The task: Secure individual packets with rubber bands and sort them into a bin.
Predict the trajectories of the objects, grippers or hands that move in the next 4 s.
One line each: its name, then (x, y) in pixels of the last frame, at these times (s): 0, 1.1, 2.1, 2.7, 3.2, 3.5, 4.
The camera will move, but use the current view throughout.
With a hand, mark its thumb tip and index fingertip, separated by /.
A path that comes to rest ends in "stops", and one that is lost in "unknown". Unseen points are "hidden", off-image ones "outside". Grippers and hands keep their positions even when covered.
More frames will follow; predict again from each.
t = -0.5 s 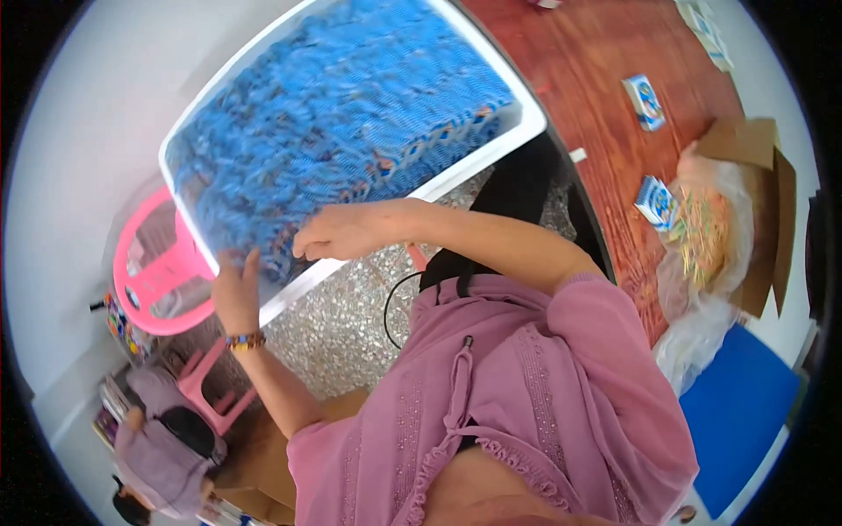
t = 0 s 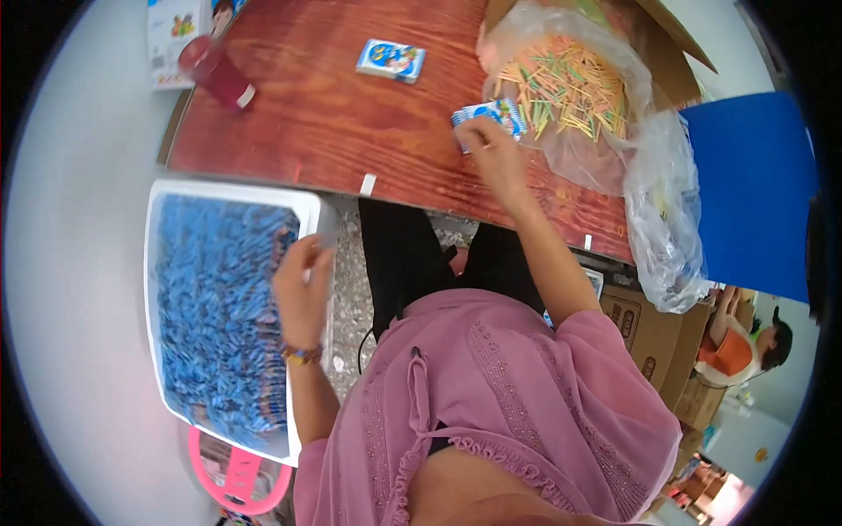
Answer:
blue and white candy packet: (488, 122) (538, 127) (541, 133) (548, 126) (559, 129) (540, 135) (513, 134)
left hand: (326, 256)/(318, 243) (472, 122)/(477, 122) (488, 138)/(488, 132) (470, 129)/(482, 133) (478, 131)/(489, 134) (462, 137)/(474, 138) (431, 145)/(445, 150)
right hand: (459, 140)/(457, 135) (521, 146)/(513, 126) (519, 140)/(511, 136) (525, 156)/(520, 135) (518, 160)/(510, 142) (554, 130)/(545, 125) (589, 106)/(578, 86)

